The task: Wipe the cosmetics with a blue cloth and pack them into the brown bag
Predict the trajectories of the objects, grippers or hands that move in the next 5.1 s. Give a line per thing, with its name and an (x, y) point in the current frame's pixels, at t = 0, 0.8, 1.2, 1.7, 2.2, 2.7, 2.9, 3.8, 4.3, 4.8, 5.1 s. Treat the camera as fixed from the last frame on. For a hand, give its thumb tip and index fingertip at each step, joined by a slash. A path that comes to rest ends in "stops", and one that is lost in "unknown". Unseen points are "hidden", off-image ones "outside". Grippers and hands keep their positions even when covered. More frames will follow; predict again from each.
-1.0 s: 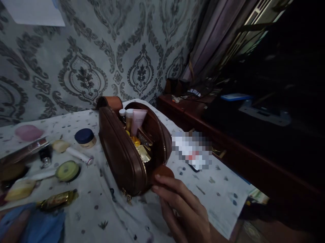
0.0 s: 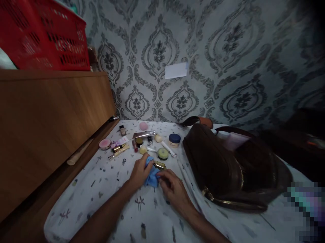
blue cloth: (152, 175) (126, 138) (129, 138) (130, 145) (130, 150) (134, 158) (142, 169) (152, 174) (138, 163) stops
foundation bottle with black cap: (122, 130) (122, 130) (133, 129) (137, 134) (138, 146) (144, 153) (153, 164) (160, 181) (155, 183) (159, 183) (156, 182)
left hand: (153, 161)/(152, 164) (128, 130)/(124, 128) (131, 133)/(131, 129) (134, 136)/(132, 135) (135, 150)/(131, 145) (139, 159)/(138, 152) (147, 170)/(147, 161) (155, 177)/(156, 174) (143, 163)/(143, 159) (155, 181)/(151, 179) (145, 170)/(141, 174)
right hand: (160, 179)/(156, 178) (163, 181)/(158, 182) (163, 183)/(158, 182) (163, 182)/(158, 182) (163, 183)/(157, 182) (158, 183)/(154, 167) (160, 178)/(160, 162) (160, 184)/(159, 169) (159, 189)/(159, 183) (159, 187)/(160, 184) (160, 185)/(160, 181)

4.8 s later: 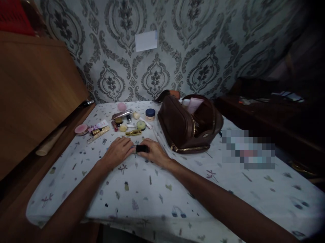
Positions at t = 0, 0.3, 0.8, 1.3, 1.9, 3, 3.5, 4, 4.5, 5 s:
blue cloth: (118, 138) (118, 138) (118, 138) (140, 148) (128, 147) (123, 152) (128, 159) (139, 140) (131, 165) (134, 144)
foundation bottle with black cap: (137, 148) (134, 147) (137, 146) (137, 145) (138, 144) (138, 146) (139, 146) (138, 155) (138, 149) (140, 154)
left hand: (134, 148)/(131, 148) (125, 141)/(123, 146) (123, 136)/(123, 137) (142, 150)/(145, 140) (129, 149)/(132, 142) (128, 151)/(129, 149) (132, 160)/(134, 156) (142, 140)/(143, 136) (130, 167)/(135, 163) (136, 142)/(137, 138)
right hand: (138, 153)/(139, 149) (138, 150)/(139, 147) (139, 147)/(141, 139) unknown

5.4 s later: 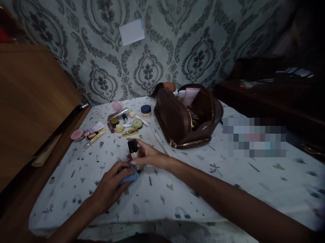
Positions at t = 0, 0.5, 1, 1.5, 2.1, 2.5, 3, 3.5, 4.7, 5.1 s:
blue cloth: (129, 176) (121, 154) (117, 158) (122, 161) (122, 162) (122, 164) (123, 158) (129, 149) (139, 161) (167, 141)
foundation bottle with black cap: (134, 152) (130, 160) (129, 161) (132, 154) (131, 155) (131, 156) (134, 150) (136, 141) (158, 131) (197, 97)
left hand: (129, 177)/(135, 172) (121, 146)/(125, 143) (121, 148)/(126, 140) (124, 143)/(127, 147) (121, 144)/(124, 149) (123, 145)/(126, 151) (116, 141)/(123, 140) (140, 154)/(128, 137) (139, 131)/(149, 139) (164, 105)/(184, 131)
right hand: (132, 162)/(128, 139) (129, 172)/(128, 160) (128, 173)/(133, 165) (129, 161)/(136, 160) (129, 163)/(132, 161) (129, 163)/(127, 157) (132, 145)/(130, 151) (137, 144)/(140, 139) (160, 137)/(157, 121) (207, 107)/(199, 88)

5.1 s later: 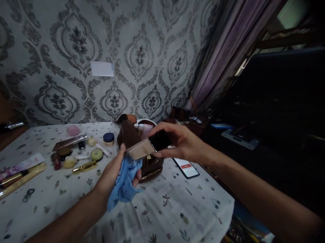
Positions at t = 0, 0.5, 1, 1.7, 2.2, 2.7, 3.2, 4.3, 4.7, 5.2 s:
blue cloth: (124, 182) (134, 181) (141, 181) (140, 180) (140, 180) (140, 180) (140, 180) (141, 182) (140, 181) (140, 178)
foundation bottle with black cap: (147, 146) (160, 141) (159, 140) hidden hidden hidden hidden hidden hidden (158, 148)
left hand: (124, 143)/(140, 168) (147, 180)/(150, 168) (140, 185)/(150, 172) (139, 185)/(150, 171) (139, 186)/(150, 171) (139, 186)/(150, 171) (139, 186)/(150, 171) (136, 187)/(150, 171) (138, 186)/(150, 171) (140, 183)/(151, 171)
right hand: (153, 156)/(149, 137) (162, 145)/(157, 136) (158, 143)/(155, 137) (158, 147)/(152, 144) (154, 144)/(154, 144) (157, 148)/(152, 140) (157, 152)/(154, 146) (158, 147)/(157, 145) (158, 152)/(158, 154) (166, 181)/(157, 168)

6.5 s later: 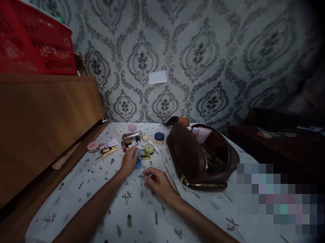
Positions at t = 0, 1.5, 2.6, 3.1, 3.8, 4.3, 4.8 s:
blue cloth: (138, 161) (108, 158) (136, 156) (129, 158) (119, 160) (118, 162) (121, 160)
shiny gold tube: (145, 157) (145, 157) (145, 157) (145, 157) (145, 160) (143, 165) (149, 162)
lilac and white squeeze tube: (110, 144) (114, 145) hidden hidden (122, 152) stops
left hand: (137, 152)/(139, 153) (107, 143)/(105, 146) (135, 156)/(132, 158) unknown
right hand: (146, 178)/(142, 178) (145, 184)/(139, 183) (142, 193)/(136, 188) unknown

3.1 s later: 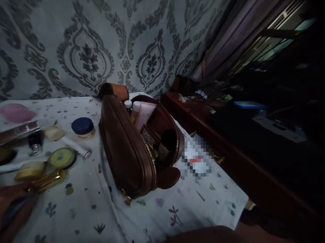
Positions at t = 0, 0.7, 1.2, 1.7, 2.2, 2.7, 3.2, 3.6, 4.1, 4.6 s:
blue cloth: outside outside outside outside (34, 232) outside outside outside outside outside
shiny gold tube: (47, 181) (52, 187) (44, 206) (56, 194) (57, 225) (31, 224) (14, 222) (14, 222) hidden hidden
slim white tube with silver cap: (75, 146) (75, 146) (75, 146) (75, 146) (75, 146) (75, 146) (74, 145) (58, 183) (51, 235) (45, 238)

